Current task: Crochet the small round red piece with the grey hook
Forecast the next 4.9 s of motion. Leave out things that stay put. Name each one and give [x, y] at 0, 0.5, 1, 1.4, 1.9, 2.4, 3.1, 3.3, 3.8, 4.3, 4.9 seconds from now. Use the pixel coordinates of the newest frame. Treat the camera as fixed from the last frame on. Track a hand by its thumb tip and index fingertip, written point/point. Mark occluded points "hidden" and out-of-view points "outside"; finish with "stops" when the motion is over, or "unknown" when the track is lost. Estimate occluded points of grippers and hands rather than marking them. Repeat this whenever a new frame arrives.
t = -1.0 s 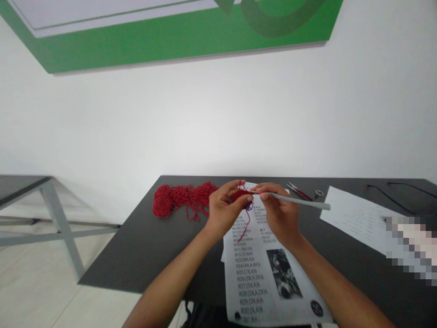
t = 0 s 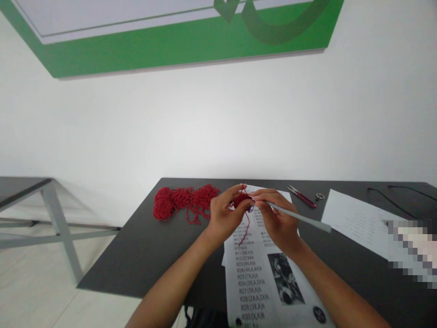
grey crochet hook: [291, 214] [294, 215] [295, 217] [293, 219] [271, 230] [274, 227] [270, 219] [272, 221] [278, 200] [278, 214] [274, 217]
left hand: [253, 199]/[248, 187] [254, 200]/[249, 188] [254, 201]/[249, 188] [254, 201]/[249, 190] [246, 205]/[254, 189] [251, 197]/[249, 187] [239, 191]/[241, 179] [238, 190]/[240, 179] [248, 199]/[247, 186] [249, 200]/[251, 187] [243, 191]/[242, 186]
right hand: [257, 202]/[254, 202] [258, 203]/[255, 203] [259, 206]/[256, 204] [257, 206]/[255, 205] [247, 208]/[243, 204] [251, 209]/[247, 199] [247, 203]/[244, 205] [248, 205]/[243, 202] [264, 191]/[256, 198] [252, 198]/[245, 199] [250, 205]/[247, 206]

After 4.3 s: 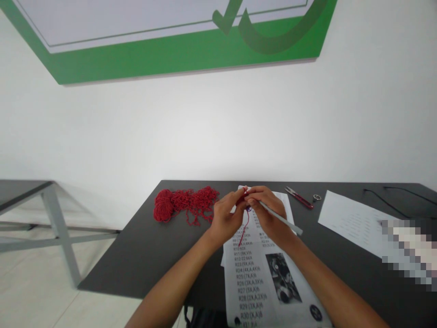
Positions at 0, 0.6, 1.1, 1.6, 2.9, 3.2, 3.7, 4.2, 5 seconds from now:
grey crochet hook: [274, 214] [271, 217] [274, 218] [274, 216] [271, 201] [277, 203] [285, 197] [287, 207] [272, 227]
small round red crochet piece: [245, 201] [240, 205] [239, 204] [234, 202] [238, 199] [240, 200] stops
left hand: [247, 201]/[249, 189] [241, 193]/[241, 187] [241, 195]/[241, 187] [234, 194]/[237, 186] [250, 199]/[242, 189] [251, 201]/[243, 188] stops
right hand: [250, 199]/[244, 201] [248, 206]/[245, 207] [252, 208]/[249, 208] [254, 207]/[250, 208] [263, 192]/[259, 197] [258, 195]/[254, 194] [263, 192]/[258, 196] [257, 199]/[253, 200] [250, 211]/[244, 203]

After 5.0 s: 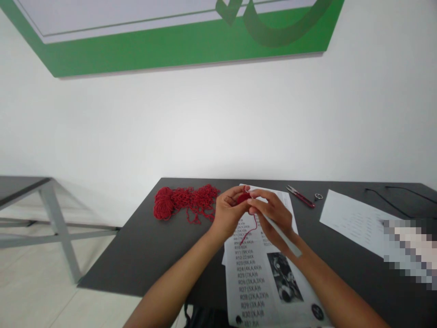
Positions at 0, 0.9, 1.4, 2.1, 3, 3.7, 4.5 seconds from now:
grey crochet hook: [275, 227] [267, 220] [268, 218] [279, 206] [274, 226] [278, 218] [277, 216]
small round red crochet piece: [244, 199] [236, 194] [236, 194] [243, 198] [243, 201] [237, 204] [232, 200]
left hand: [256, 200]/[249, 189] [240, 191]/[241, 179] [238, 190]/[240, 180] [250, 199]/[247, 187] [243, 191]/[248, 189] [238, 193]/[241, 184] [232, 191]/[237, 188]
right hand: [252, 210]/[247, 202] [245, 205]/[241, 201] [248, 201]/[243, 193] [255, 197]/[248, 199] [250, 207]/[243, 202] [254, 208]/[250, 210] [254, 207]/[252, 207]

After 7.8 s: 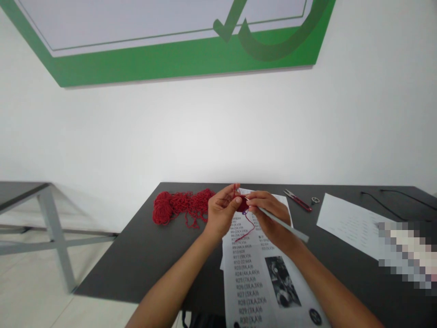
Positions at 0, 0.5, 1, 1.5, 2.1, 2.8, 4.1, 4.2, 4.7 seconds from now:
grey crochet hook: [276, 219] [269, 220] [277, 208] [268, 225] [274, 219] [275, 218] [274, 209] [276, 208] [283, 201]
small round red crochet piece: [242, 203] [234, 197] [241, 202] [241, 202] [237, 209] [232, 204] [239, 202] stops
left hand: [243, 198]/[239, 185] [235, 194]/[236, 184] [243, 200]/[244, 190] [241, 196]/[243, 188] [241, 202]/[243, 192] [233, 198]/[237, 190] [248, 202]/[241, 190] [249, 203]/[243, 190] [250, 205]/[244, 192]
right hand: [251, 207]/[246, 206] [247, 208]/[243, 201] [256, 198]/[248, 202] [249, 207]/[242, 203] [248, 211]/[246, 213] [252, 212]/[247, 211] [256, 200]/[252, 202] [253, 200]/[250, 199] [259, 196]/[255, 199]

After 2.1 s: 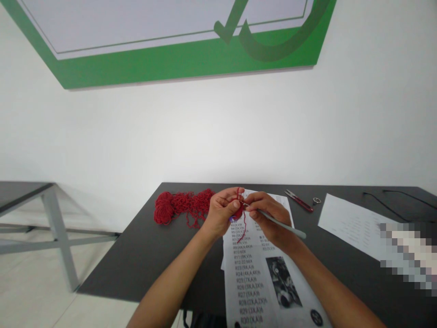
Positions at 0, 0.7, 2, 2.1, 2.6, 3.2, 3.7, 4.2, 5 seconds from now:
grey crochet hook: [274, 220] [275, 218] [275, 209] [276, 209] [283, 202] [286, 203] [284, 215] [265, 235] [271, 221]
small round red crochet piece: [238, 210] [233, 205] [239, 202] [239, 203] [241, 205] [240, 203] [240, 203] [240, 200] [237, 200]
left hand: [241, 202]/[243, 192] [234, 198]/[237, 190] [248, 202]/[242, 190] [250, 203]/[243, 190] [251, 205]/[244, 192] [250, 203]/[243, 191] [248, 202]/[244, 192] [245, 201]/[244, 191] [243, 199]/[244, 191]
right hand: [249, 212]/[246, 213] [252, 212]/[248, 211] [256, 200]/[252, 202] [254, 200]/[250, 199] [259, 196]/[256, 199] [261, 198]/[257, 202] [256, 205]/[252, 206] [248, 214]/[240, 208] [247, 207]/[247, 209]

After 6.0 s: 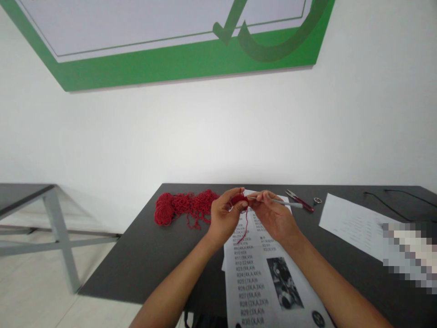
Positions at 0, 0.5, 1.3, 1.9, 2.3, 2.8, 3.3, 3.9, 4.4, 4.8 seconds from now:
grey crochet hook: [277, 201] [276, 212] [269, 227] [272, 222] [273, 224] [273, 220] [271, 207] [274, 211] [275, 207] [272, 220]
small round red crochet piece: [240, 200] [240, 201] [241, 208] [235, 205] [233, 203] [232, 202] [240, 206] [253, 203] [253, 205] [249, 211]
left hand: [247, 201]/[243, 191] [250, 202]/[244, 190] [244, 198]/[244, 193] [232, 196]/[238, 190] [229, 196]/[236, 192] [230, 197]/[234, 193] [244, 204]/[241, 200] [250, 203]/[255, 194] [224, 187]/[243, 197] [251, 206]/[244, 183]
right hand: [263, 194]/[258, 203] [253, 204]/[246, 205] [248, 211]/[242, 208] [250, 213]/[249, 213] [250, 214]/[249, 213] [252, 211]/[251, 213] [262, 196]/[257, 203] [257, 197]/[255, 197] [253, 196]/[255, 197] [251, 206]/[250, 207]

